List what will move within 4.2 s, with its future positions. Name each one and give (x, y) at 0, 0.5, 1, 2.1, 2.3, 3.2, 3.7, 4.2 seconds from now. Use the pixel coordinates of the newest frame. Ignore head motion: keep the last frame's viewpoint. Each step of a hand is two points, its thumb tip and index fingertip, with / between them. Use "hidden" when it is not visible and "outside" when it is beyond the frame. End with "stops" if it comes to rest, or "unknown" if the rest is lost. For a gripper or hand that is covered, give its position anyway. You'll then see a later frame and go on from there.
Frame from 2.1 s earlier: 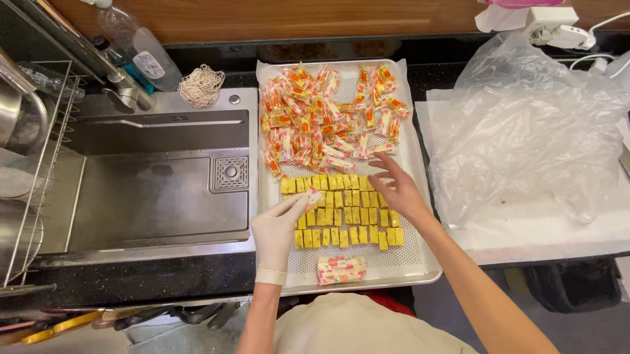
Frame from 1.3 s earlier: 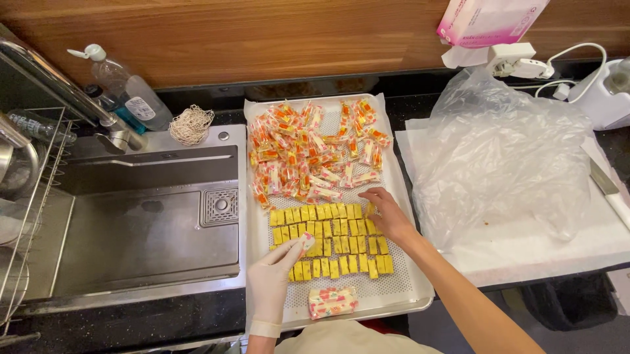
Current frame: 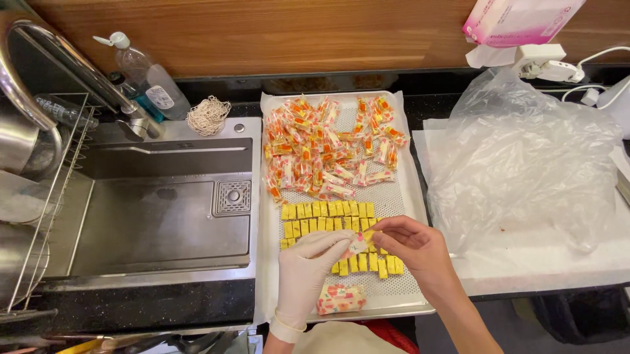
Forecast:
pink and orange printed candy wrapper: (355, 245) (365, 238) (366, 243) (378, 251) (386, 250) (352, 264) (346, 267) (371, 191)
left hand: (348, 246)/(353, 242) (366, 249)/(358, 229) (373, 244)/(367, 231) (381, 255)/(374, 243) (377, 254)/(376, 247) (362, 268)/(356, 252) (349, 264)/(344, 255) (344, 304)/(340, 310)
right hand: (375, 239)/(375, 232) (380, 233)/(387, 224) (379, 238)/(380, 230) (393, 241)/(396, 222) (384, 247)/(383, 225) (363, 263)/(361, 262) (357, 260)/(356, 264) (391, 217)/(389, 218)

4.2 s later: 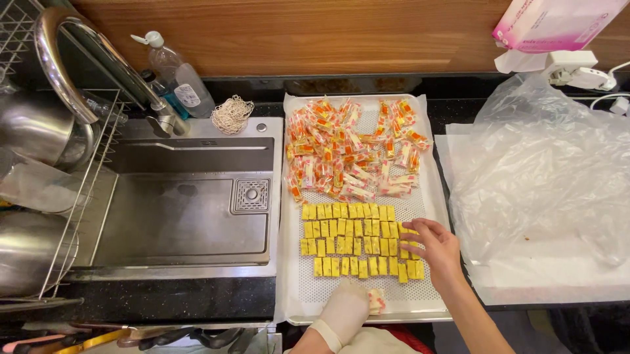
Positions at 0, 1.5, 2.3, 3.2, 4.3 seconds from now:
pink and orange printed candy wrapper: hidden (361, 246) (372, 258) (349, 240) (374, 249)
yellow nougat piece: (391, 213) (391, 213) (391, 213) (392, 216) (383, 239)
left hand: (360, 306)/(356, 313) (354, 234)/(403, 261) (368, 252)/(373, 259) (344, 244)/(345, 234) (366, 250)/(371, 243)
right hand: (414, 221)/(410, 222) (394, 263)/(405, 212) (363, 270)/(360, 224) (396, 210)/(393, 202) (388, 233)/(388, 232)

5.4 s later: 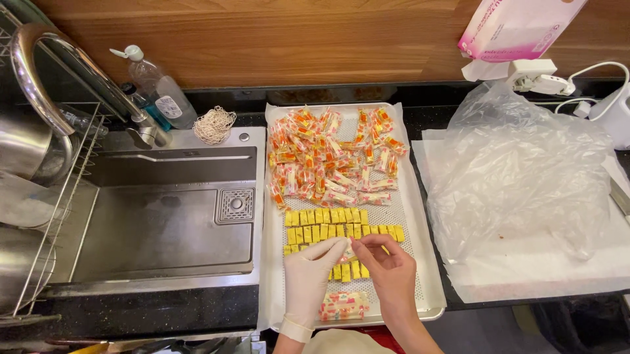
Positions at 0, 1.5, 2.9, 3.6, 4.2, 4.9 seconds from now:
pink and orange printed candy wrapper: hidden hidden (343, 251) (353, 237) (334, 258) (321, 248)
left hand: (346, 244)/(347, 238) (348, 258)/(347, 246) (346, 247)/(335, 233) (362, 256)/(367, 251) (330, 253)/(332, 251) (316, 249)/(318, 243)
right hand: (355, 246)/(359, 243) (354, 256)/(353, 257) (383, 237)/(374, 236) (365, 256)/(369, 212) (328, 288)/(313, 238) (365, 223)/(362, 205)

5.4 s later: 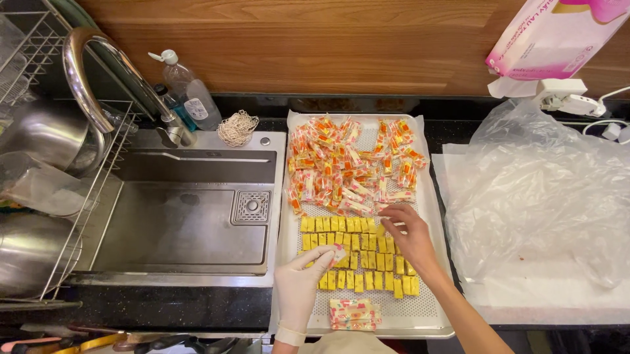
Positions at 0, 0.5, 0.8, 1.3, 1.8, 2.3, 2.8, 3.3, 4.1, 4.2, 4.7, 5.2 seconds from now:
pink and orange printed candy wrapper: (338, 254) (353, 254) (359, 258) (358, 260) (359, 253) (364, 255) (359, 250) (367, 269) hidden hidden hidden hidden
yellow nougat piece: (381, 229) (372, 243) (374, 246) (370, 252) (365, 252) hidden hidden hidden hidden hidden hidden hidden
pink and orange printed candy wrapper: hidden hidden hidden hidden hidden hidden hidden hidden hidden (364, 304) (341, 245) (352, 272)
left hand: (333, 255)/(335, 249) (347, 253)/(351, 250) (353, 258)/(357, 254) (353, 255)/(355, 249) (363, 262)/(356, 242) (371, 270)/(362, 244) (363, 256)/(359, 241) (356, 292)/(353, 281) (350, 312)/(348, 320) (365, 301)/(361, 310) (340, 244)/(344, 240) (364, 269)/(374, 278)
right hand: (383, 222)/(376, 217) (378, 243)/(372, 229) (375, 247)/(373, 236) (365, 253)/(369, 245) (380, 247)/(381, 243) (382, 246)/(382, 238) (390, 247)/(384, 233) (377, 259)/(376, 261) (409, 257)/(401, 256) (411, 256)/(403, 254) (375, 267)/(370, 244) (366, 278)/(370, 230)

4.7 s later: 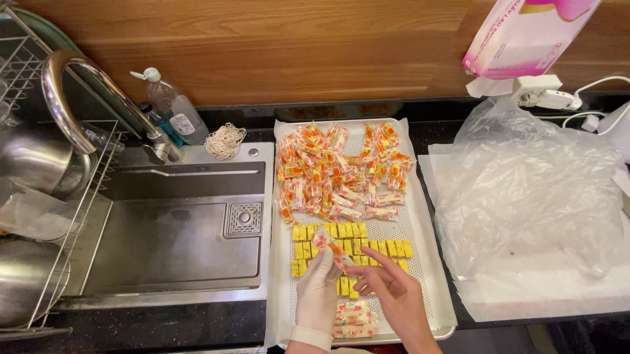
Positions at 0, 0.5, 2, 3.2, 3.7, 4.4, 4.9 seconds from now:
pink and orange printed candy wrapper: (332, 250) (344, 277) (326, 260) (356, 264) (365, 263) (367, 259) (365, 270)
yellow nougat piece: (363, 230) (363, 230) (364, 228) hidden (378, 261) hidden hidden
left hand: (331, 249)/(336, 245) (356, 273)/(366, 281) (325, 264)/(325, 258) (353, 260)/(357, 255) (371, 271)/(366, 254) (369, 269)/(360, 251) (370, 278)/(363, 262)
right hand: (367, 270)/(361, 247) (357, 282)/(359, 234) (363, 230)/(359, 223) (358, 258)/(359, 254) (389, 247)/(390, 245) (396, 253)/(392, 245) (372, 272)/(371, 278)

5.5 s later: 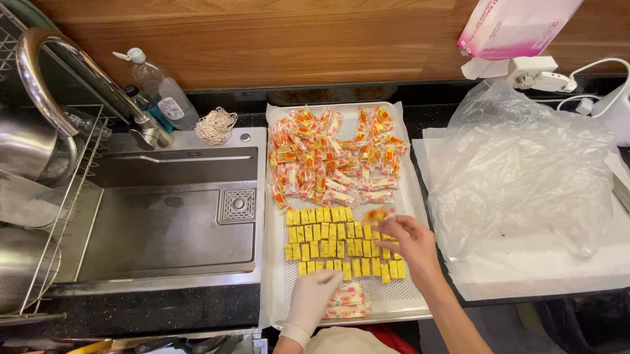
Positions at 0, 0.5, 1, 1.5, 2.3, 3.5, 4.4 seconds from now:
pink and orange printed candy wrapper: hidden hidden (345, 264) (324, 229) (328, 276) (306, 246) (336, 250)
yellow nougat piece: (348, 213) (348, 213) (348, 213) (348, 213) (348, 213) (352, 212) (346, 242)
left hand: (343, 277)/(341, 269) (334, 298)/(333, 305) (344, 267)/(342, 263) (322, 232)/(321, 229) (336, 261)/(333, 269) (306, 250)/(306, 242) (329, 247)/(334, 246)
right hand: (383, 224)/(379, 226) (419, 241)/(411, 240) (398, 239)/(389, 237) (359, 257)/(354, 235) (326, 285)/(312, 236) (353, 217)/(346, 205) (351, 235)/(351, 234)

